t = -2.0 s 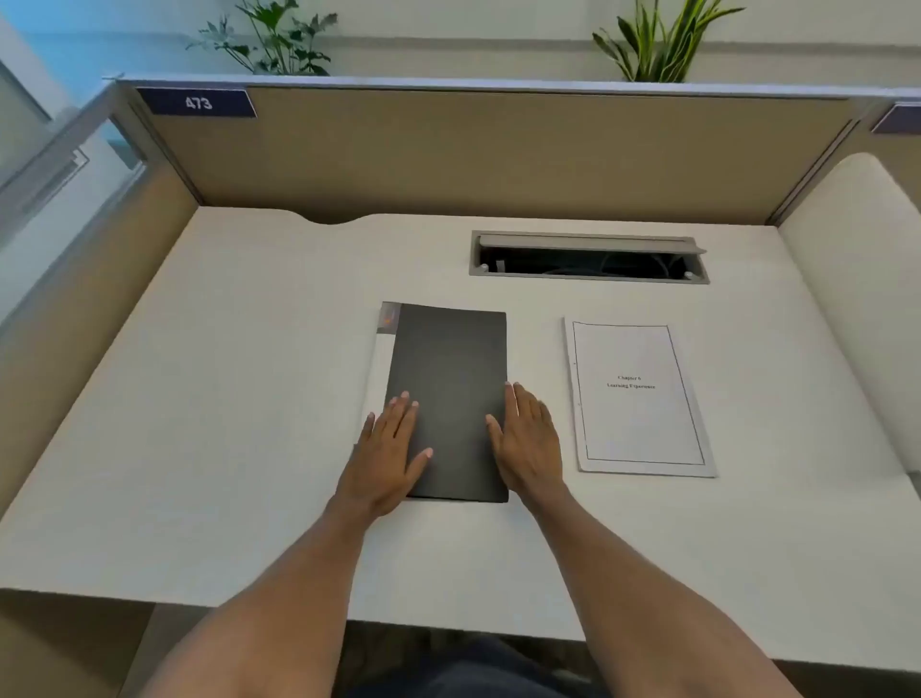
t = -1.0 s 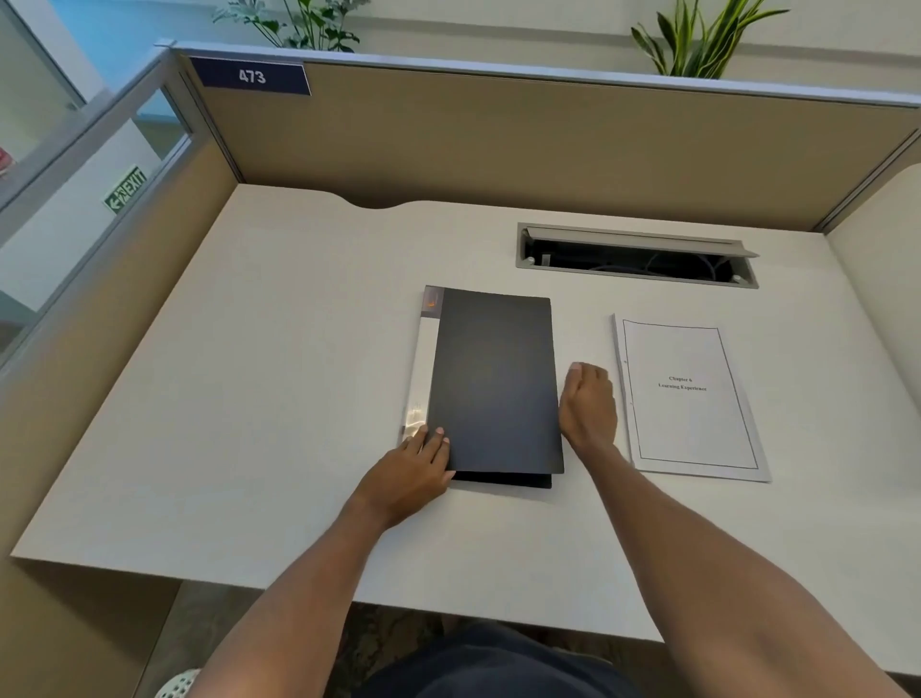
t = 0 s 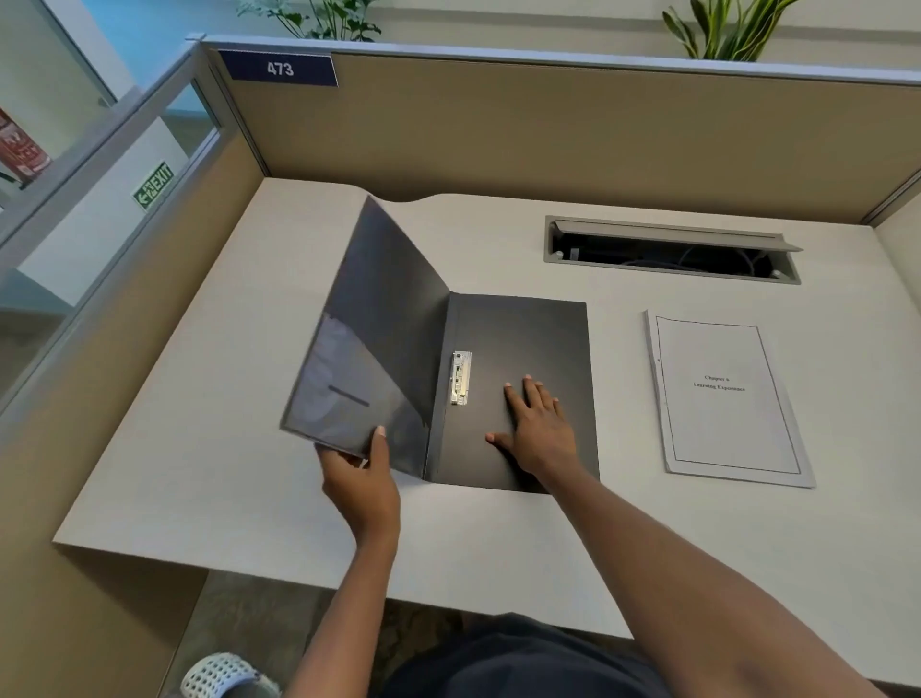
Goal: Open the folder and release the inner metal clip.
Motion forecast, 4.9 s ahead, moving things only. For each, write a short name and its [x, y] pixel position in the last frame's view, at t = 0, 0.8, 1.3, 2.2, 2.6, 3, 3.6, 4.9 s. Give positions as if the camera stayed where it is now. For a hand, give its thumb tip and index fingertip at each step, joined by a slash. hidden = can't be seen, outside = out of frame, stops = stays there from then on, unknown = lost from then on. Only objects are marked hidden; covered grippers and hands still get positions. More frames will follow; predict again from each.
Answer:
dark gray folder: [443, 377] [450, 387] stops
left hand: [381, 430]/[338, 416] [385, 436]/[351, 399] [488, 427]/[442, 378] [481, 427]/[443, 383] [488, 431]/[442, 382] [489, 434]/[439, 380] [489, 433]/[440, 379] [543, 410]/[533, 371]
right hand: [487, 430]/[512, 379] [498, 432]/[522, 382] [500, 431]/[526, 386] [466, 401]/[515, 372] [468, 398]/[512, 374] [469, 379]/[489, 370] [477, 334]/[475, 339] [604, 366]/[608, 353]

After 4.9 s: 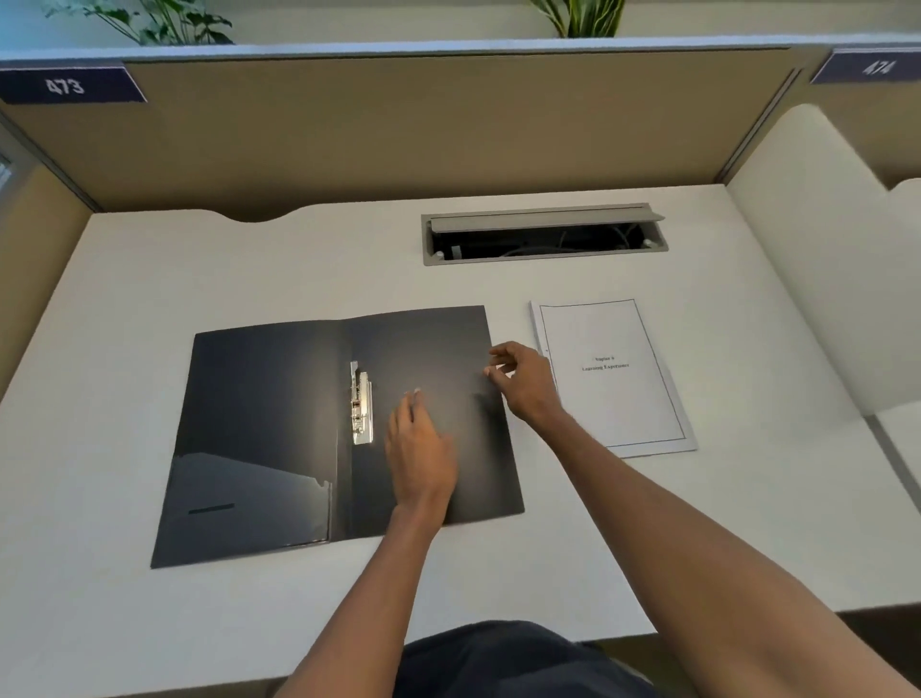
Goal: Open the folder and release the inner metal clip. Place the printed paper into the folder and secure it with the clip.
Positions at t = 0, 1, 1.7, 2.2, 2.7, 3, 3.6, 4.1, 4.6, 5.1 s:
white printed paper stack: [609, 374] [616, 374] [613, 375] [605, 377] [535, 383] [480, 391] [447, 398] [436, 404] stops
left hand: [433, 431]/[418, 391] [578, 390]/[560, 390] [561, 398]/[567, 388] [550, 400]/[544, 392] [471, 408]/[467, 400] [402, 409]/[403, 400] [368, 459]/[341, 394] [369, 458]/[344, 395] [330, 422]/[328, 389] [338, 352]/[343, 361]
right hand: [489, 372]/[493, 357] [652, 375]/[674, 364] [651, 384]/[669, 372] [662, 365]/[672, 361] [593, 390]/[601, 396] [537, 399]/[535, 397] [501, 402]/[500, 400] [488, 406]/[490, 404] [477, 399]/[490, 394] [486, 406]/[495, 398]

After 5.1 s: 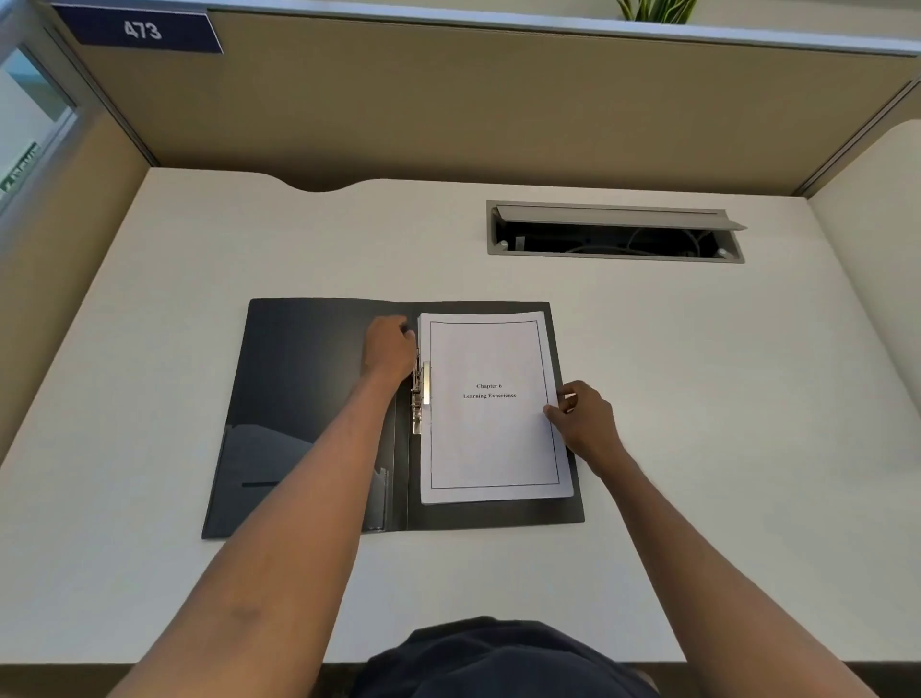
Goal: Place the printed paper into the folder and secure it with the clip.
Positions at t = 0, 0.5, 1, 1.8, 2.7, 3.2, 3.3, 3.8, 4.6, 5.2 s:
left hand: [401, 336]/[406, 346] [424, 315]/[428, 329] [417, 319]/[423, 316] [417, 316]/[426, 319] [458, 314]/[471, 308] [417, 309]/[423, 326] [413, 315]/[418, 330] [419, 317]/[427, 317] [406, 350]/[404, 354] [415, 385]/[414, 387]
right hand: [549, 408]/[557, 401] [555, 416]/[560, 421] [548, 418]/[555, 395] [544, 442]/[559, 418] [521, 505]/[509, 506] [545, 429]/[558, 411] [541, 433]/[557, 409] [532, 445]/[551, 402] stops

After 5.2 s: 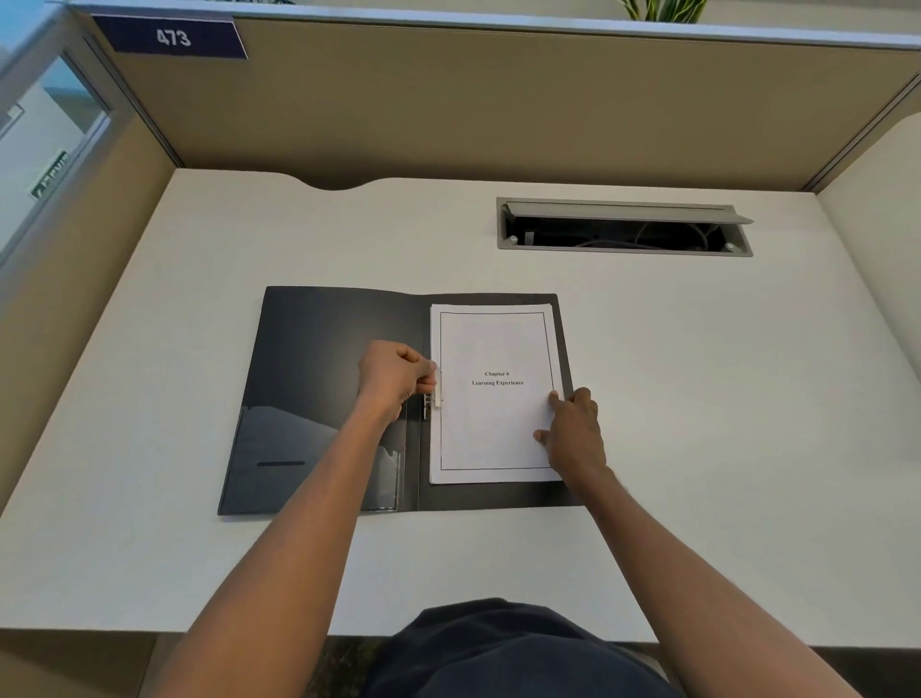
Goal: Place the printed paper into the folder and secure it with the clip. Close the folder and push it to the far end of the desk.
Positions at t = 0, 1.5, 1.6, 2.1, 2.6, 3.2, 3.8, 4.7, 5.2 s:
dark gray folder: [409, 399] [409, 399] [409, 399] [409, 399] [409, 399] [424, 398] [461, 402] [560, 406] [547, 413]
left hand: [427, 371]/[426, 372] [435, 411]/[411, 415] [436, 412]/[413, 417] [430, 411]/[415, 415] [362, 387]/[370, 385] [268, 354]/[246, 354] [357, 288]/[359, 301] [558, 416]/[554, 356] [562, 432]/[551, 374]
right hand: [543, 430]/[559, 393] [543, 430]/[559, 393] [543, 431]/[559, 394] [542, 432]/[558, 399] [489, 435]/[502, 391] [472, 452]/[485, 405] [505, 449]/[523, 409] [631, 394]/[641, 358] [604, 437]/[623, 409]

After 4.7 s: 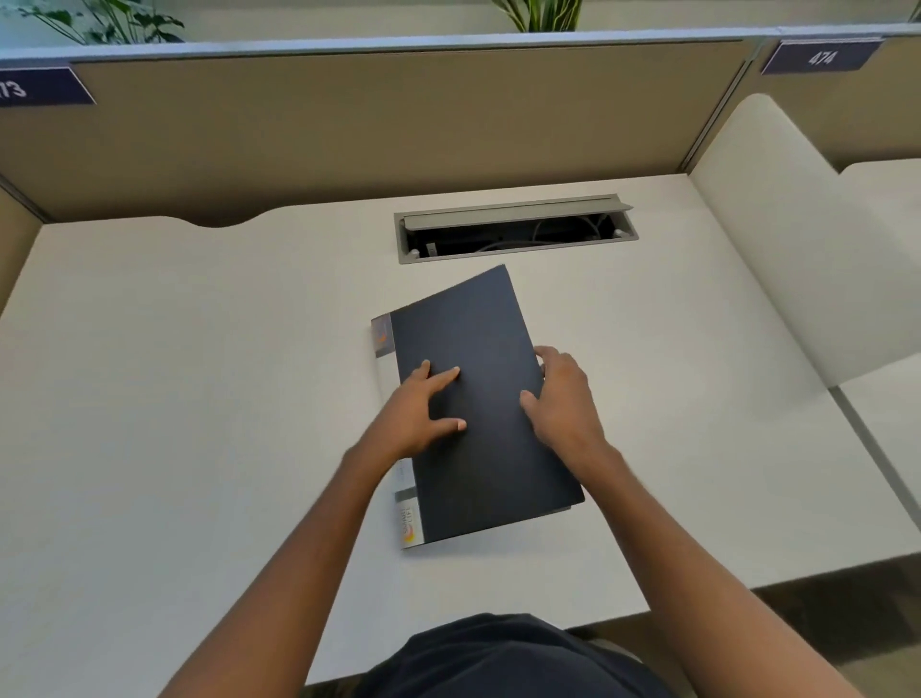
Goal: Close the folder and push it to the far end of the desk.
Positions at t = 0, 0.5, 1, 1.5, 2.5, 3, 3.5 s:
dark gray folder: [472, 412] [469, 418] [467, 417] [466, 416] [459, 416] [371, 377] [331, 306]
left hand: [464, 423]/[455, 365] [478, 436]/[461, 381] [453, 427]/[431, 387] [410, 422]/[375, 407] [393, 425]/[381, 406] [301, 389]/[303, 381] [262, 312]/[264, 305]
right hand: [525, 391]/[532, 354] [517, 434]/[532, 403] [500, 445]/[515, 401] [502, 446]/[515, 403] [508, 418]/[529, 396] [417, 383]/[439, 363] [372, 309]/[394, 293]

